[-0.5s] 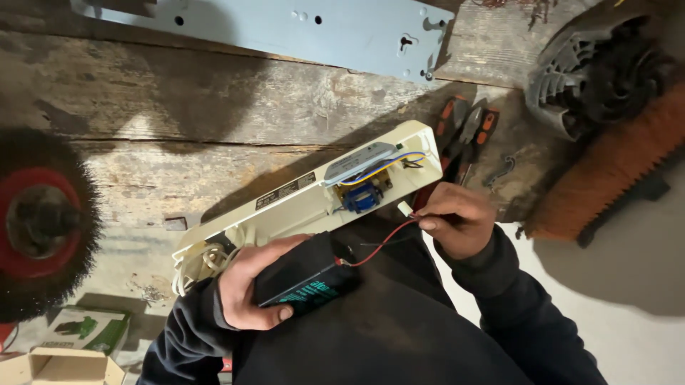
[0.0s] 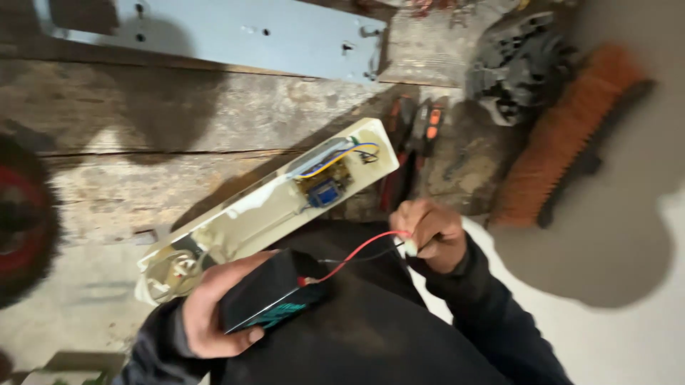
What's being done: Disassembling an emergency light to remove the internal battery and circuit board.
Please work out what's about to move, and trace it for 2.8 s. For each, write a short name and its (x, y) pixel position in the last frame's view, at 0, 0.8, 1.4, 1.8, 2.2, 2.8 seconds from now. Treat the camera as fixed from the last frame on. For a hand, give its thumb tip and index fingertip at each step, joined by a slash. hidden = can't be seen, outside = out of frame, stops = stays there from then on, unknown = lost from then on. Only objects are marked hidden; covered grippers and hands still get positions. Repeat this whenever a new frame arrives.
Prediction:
black battery with red lead: (272, 294) (244, 311) (219, 208) (227, 205) (339, 261) (405, 210)
left hand: (253, 332)/(272, 261) (234, 346)/(233, 267) (208, 244)/(188, 171) (223, 257)/(202, 185) (335, 307)/(325, 254) (359, 365)/(397, 330)
right hand: (412, 252)/(418, 249) (398, 252)/(399, 246) (382, 219)/(380, 186) (388, 212)/(385, 187) (346, 284)/(341, 206) (434, 184)/(375, 199)

